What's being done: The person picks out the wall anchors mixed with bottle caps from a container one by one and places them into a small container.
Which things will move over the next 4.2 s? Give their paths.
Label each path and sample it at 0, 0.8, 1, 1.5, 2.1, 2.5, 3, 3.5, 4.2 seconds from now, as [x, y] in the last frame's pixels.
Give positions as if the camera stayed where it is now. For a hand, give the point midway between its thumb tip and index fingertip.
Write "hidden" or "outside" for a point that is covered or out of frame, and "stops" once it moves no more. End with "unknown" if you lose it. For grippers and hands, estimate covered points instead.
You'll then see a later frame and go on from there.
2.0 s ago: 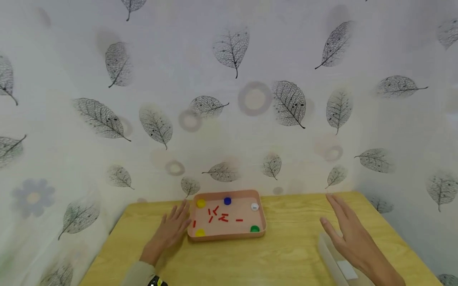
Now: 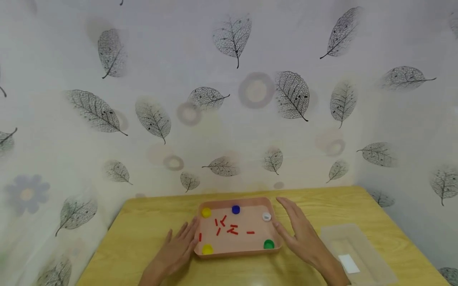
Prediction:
pink plastic tray: [238, 227] [245, 241] [247, 245] [249, 250] stops
red wall anchor: [250, 233] [250, 233] [250, 233] [250, 233] [250, 233] [258, 249] [259, 250] [260, 247] [261, 241]
right hand: [276, 210] [258, 225] [260, 228] [264, 238] [262, 250] [264, 257] [265, 257] [266, 256] [271, 250]

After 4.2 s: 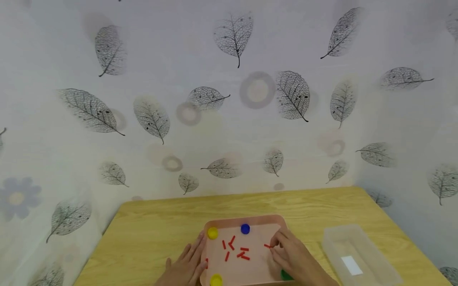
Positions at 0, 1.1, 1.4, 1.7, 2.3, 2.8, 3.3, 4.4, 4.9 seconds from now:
red wall anchor: [268, 246] [323, 240] [335, 243] [342, 247] hidden hidden hidden hidden hidden
right hand: [271, 251] [328, 249] [340, 252] [347, 255] [352, 257] [343, 254] [321, 247] [268, 249] [255, 255]

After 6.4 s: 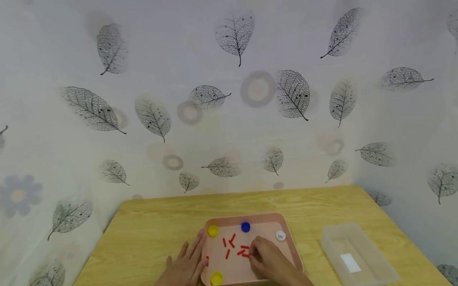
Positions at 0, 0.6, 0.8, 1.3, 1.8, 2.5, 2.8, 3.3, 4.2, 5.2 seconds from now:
red wall anchor: [246, 256] [248, 255] [251, 252] [263, 247] [282, 243] [318, 242] [336, 243] [353, 245] [347, 256] [347, 256]
right hand: [249, 258] [252, 257] [256, 256] [268, 252] [287, 248] [323, 250] [341, 252] [358, 253] [359, 255] [332, 245]

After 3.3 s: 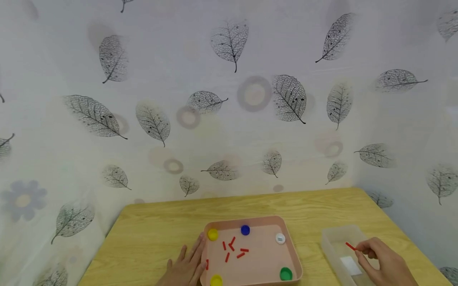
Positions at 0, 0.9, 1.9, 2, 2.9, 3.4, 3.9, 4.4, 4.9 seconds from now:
red wall anchor: [351, 246] [345, 257] stops
right hand: [356, 254] [358, 256] [330, 246] [326, 246] [294, 240] [280, 242] [265, 248] [253, 252] [248, 251]

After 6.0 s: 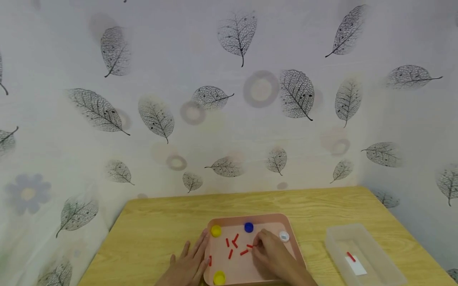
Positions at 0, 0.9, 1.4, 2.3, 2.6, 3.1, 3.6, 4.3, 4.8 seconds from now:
red wall anchor: [250, 246] [264, 245] [269, 242] [281, 234] [290, 234] [312, 238] [335, 243] [350, 248] [348, 260]
right hand: [254, 248] [268, 248] [272, 247] [285, 240] [293, 239] [316, 245] [340, 250] [356, 256] [353, 257]

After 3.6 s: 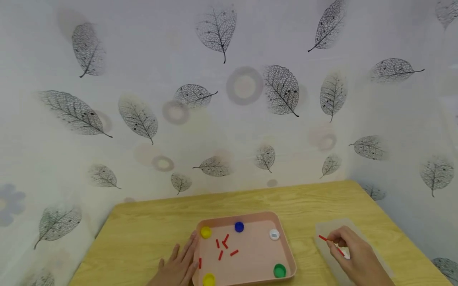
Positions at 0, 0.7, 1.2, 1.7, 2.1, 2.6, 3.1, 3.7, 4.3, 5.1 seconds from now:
red wall anchor: [323, 238] [337, 242] [336, 253] hidden hidden hidden hidden hidden hidden hidden
right hand: [328, 244] [343, 249] [341, 250] [339, 248] [331, 243] [306, 243] [281, 242] [255, 251] [241, 251] [236, 253]

